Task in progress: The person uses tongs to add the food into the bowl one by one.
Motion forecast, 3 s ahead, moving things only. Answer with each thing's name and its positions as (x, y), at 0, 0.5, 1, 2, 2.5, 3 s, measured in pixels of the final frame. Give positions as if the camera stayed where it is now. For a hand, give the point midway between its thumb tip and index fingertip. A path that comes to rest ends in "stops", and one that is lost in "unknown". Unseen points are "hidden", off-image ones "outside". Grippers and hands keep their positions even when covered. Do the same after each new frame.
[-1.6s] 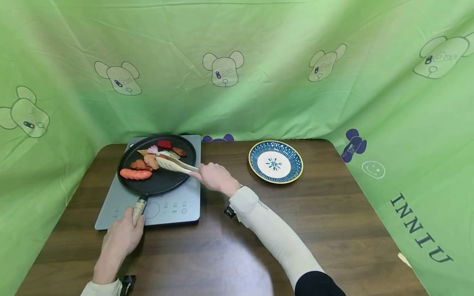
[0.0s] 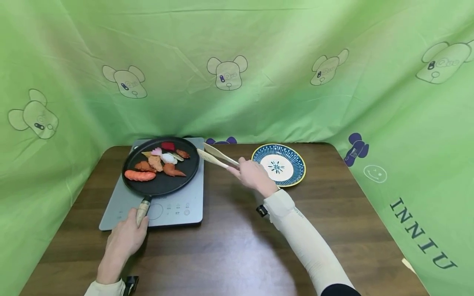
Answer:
cream-colored tongs: (227, 163) (250, 167) (272, 171) (298, 180) (304, 184) (305, 186)
right hand: (239, 169) (263, 175) (285, 180) (311, 190) (316, 194) (315, 198)

